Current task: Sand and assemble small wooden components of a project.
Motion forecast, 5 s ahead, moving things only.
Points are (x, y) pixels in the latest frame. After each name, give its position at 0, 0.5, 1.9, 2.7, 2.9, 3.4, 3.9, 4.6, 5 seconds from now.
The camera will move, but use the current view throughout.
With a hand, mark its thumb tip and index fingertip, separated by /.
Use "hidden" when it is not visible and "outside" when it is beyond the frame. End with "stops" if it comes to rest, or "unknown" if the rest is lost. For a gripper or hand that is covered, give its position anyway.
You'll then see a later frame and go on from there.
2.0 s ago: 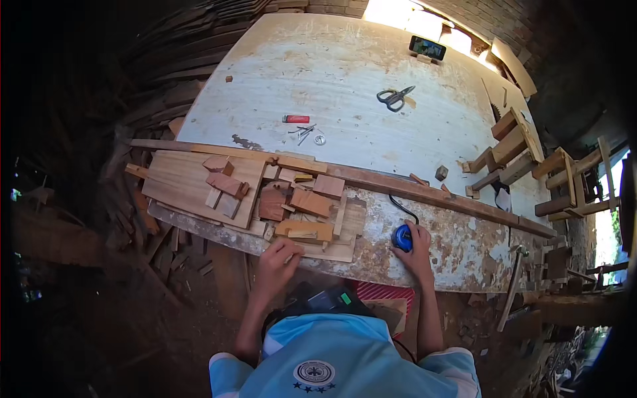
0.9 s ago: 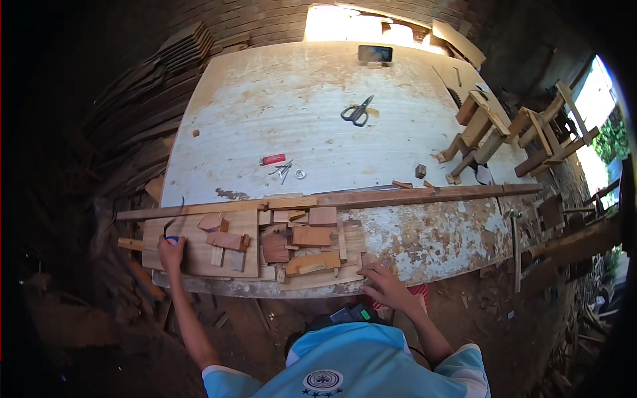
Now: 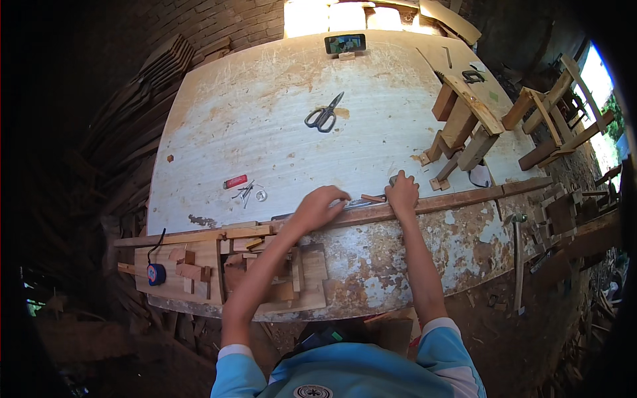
small dark wood block: (394, 181) (400, 180) (225, 281) (226, 279) (226, 279) (226, 279) (226, 279) hidden hidden
thin reddish wood stick: (373, 198) (357, 176) (228, 262) (229, 262) hidden hidden hidden hidden hidden
blue and white pen: (358, 204) (358, 204) (321, 183) (256, 210) (222, 257) (297, 213) (336, 254) (337, 207) (322, 183)
left hand: (341, 206)/(343, 201) (357, 182)/(357, 183) (230, 284)/(225, 272) (235, 323)/(233, 319) (233, 324)/(231, 320) (237, 320)/(236, 318) (305, 254)/(307, 248) (311, 204)/(311, 200) (320, 182)/(316, 176)
right hand: (391, 188)/(400, 177) (389, 186)/(395, 172) (349, 179)/(348, 175) (282, 220)/(285, 217) (248, 244)/(251, 241) (283, 241)/(288, 240) (356, 243)/(357, 236) (459, 196)/(462, 179) (475, 180)/(478, 175)

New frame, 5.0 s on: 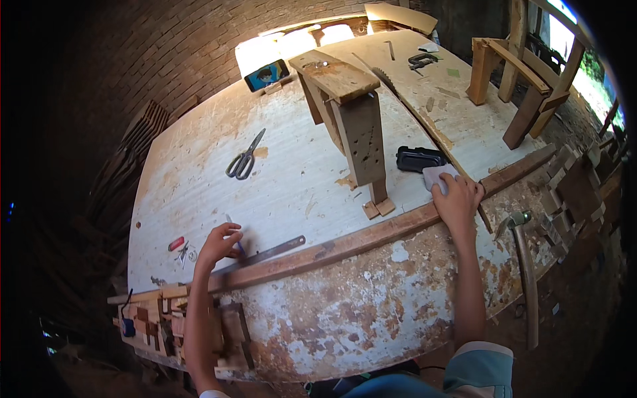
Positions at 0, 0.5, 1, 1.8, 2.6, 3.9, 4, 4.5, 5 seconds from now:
wooden figure assembly with flat top plank: (353, 129) (353, 129) (340, 138) (335, 135) (201, 289) hidden hidden hidden hidden
blue sanding block with sandpaper: (440, 177) (451, 190) (433, 176) (471, 173) (408, 172) (305, 330) (288, 327) (299, 331) (306, 302)
left hand: (240, 235)/(239, 229) (304, 177)/(277, 121) (328, 141)/(316, 115) (353, 139)/(339, 131) (210, 312)/(198, 233) unknown
right hand: (439, 186)/(444, 176) (439, 195)/(456, 177) (425, 188)/(446, 164) (472, 160)/(478, 152) (414, 157)/(400, 153) (301, 361)/(293, 289) (294, 364)/(279, 285) (310, 361)/(278, 292) (293, 324)/(284, 287)

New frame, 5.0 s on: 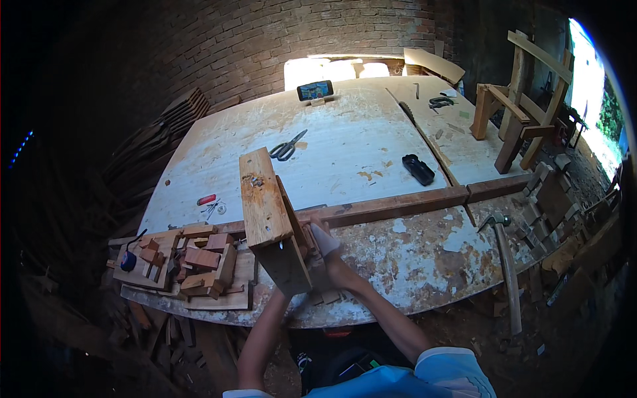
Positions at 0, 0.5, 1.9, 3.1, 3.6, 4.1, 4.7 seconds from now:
blue sanding block with sandpaper: (323, 240) (325, 247) (334, 250) (335, 250) (340, 257) (339, 255) (338, 251)
right hand: (308, 256)/(311, 219) (314, 259)/(314, 226) (328, 253)/(316, 238) (328, 264)/(316, 240) (335, 261)/(319, 236) (334, 266)/(317, 239) (331, 257)/(316, 237)

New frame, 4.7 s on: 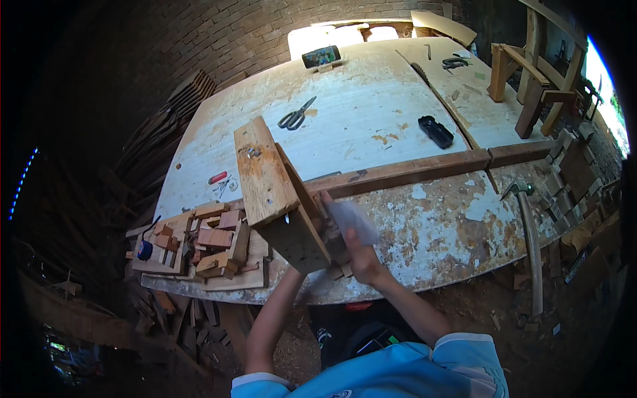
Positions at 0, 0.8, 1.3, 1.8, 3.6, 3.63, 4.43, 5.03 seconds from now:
wooden figure assembly with flat top plank: (286, 201) (287, 203) (282, 206) (282, 204) (378, 231) stops
blue sanding block with sandpaper: (352, 222) (353, 227) (346, 216) (352, 220) (442, 201) (437, 203) (439, 173) (419, 188)
left hand: (323, 216)/(316, 192) (320, 214)/(317, 192) (318, 221)/(317, 199) (314, 221)/(318, 195) (386, 244)/(374, 222) (386, 245)/(375, 222) (390, 210)/(375, 198) (388, 213)/(388, 198)
right hand: (345, 229)/(329, 208) (347, 227)/(330, 205) (344, 223)/(332, 209) (343, 228)/(329, 213) (447, 206)/(445, 184) (439, 210)/(439, 188) (427, 182)/(436, 165) (397, 206)/(400, 188)

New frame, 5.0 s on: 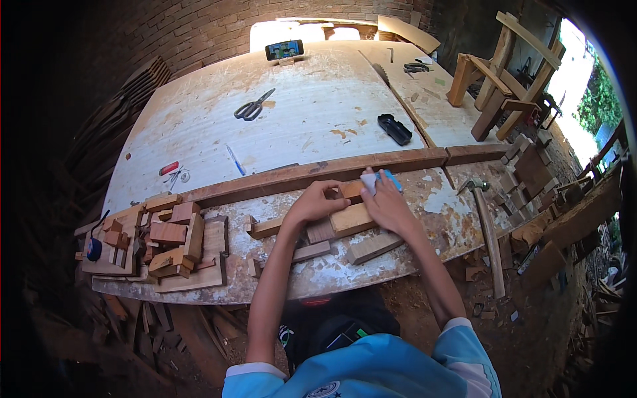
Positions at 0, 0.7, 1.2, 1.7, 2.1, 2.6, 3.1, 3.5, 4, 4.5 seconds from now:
blue sanding block with sandpaper: (379, 181) (356, 193) (362, 189) (369, 182) (369, 181) (359, 194) (371, 182) stops
left hand: (348, 205)/(347, 191) (349, 218)/(352, 195) (352, 221)/(350, 200) (352, 222)/(349, 204) (351, 223)/(349, 203) (352, 222)/(349, 205) (349, 223)/(348, 199) (349, 224)/(348, 201) (341, 194)/(345, 196) (328, 207)/(316, 185)
right hand: (358, 198)/(359, 181) (349, 208)/(348, 188) (358, 201)/(358, 180) (355, 204)/(355, 184) (356, 203)/(358, 189) (361, 206)/(363, 187) (359, 206)/(363, 186) (367, 204)/(370, 186) (369, 205)/(372, 190) (377, 199)/(381, 182)

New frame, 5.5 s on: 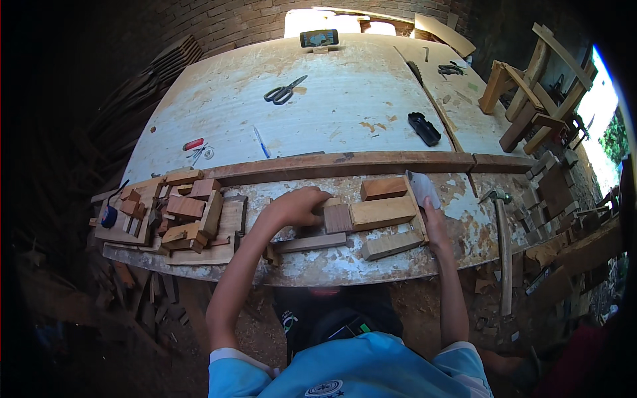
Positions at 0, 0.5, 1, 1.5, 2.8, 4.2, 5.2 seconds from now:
blue sanding block with sandpaper: (424, 190) (439, 176) (441, 188) (442, 188) (391, 205) (371, 213) (412, 184)
left hand: (313, 218)/(325, 197) (307, 203)/(326, 182) (302, 220)/(326, 191) (311, 229)/(337, 209) (335, 231)/(329, 198) (336, 230)/(330, 197) (332, 211)/(327, 200)
right hand: (425, 198)/(413, 194) (453, 193)/(434, 172) (453, 211)/(436, 188) (456, 210)/(441, 187) (366, 239)/(374, 215) (362, 231)/(367, 208) (414, 191)/(406, 187)

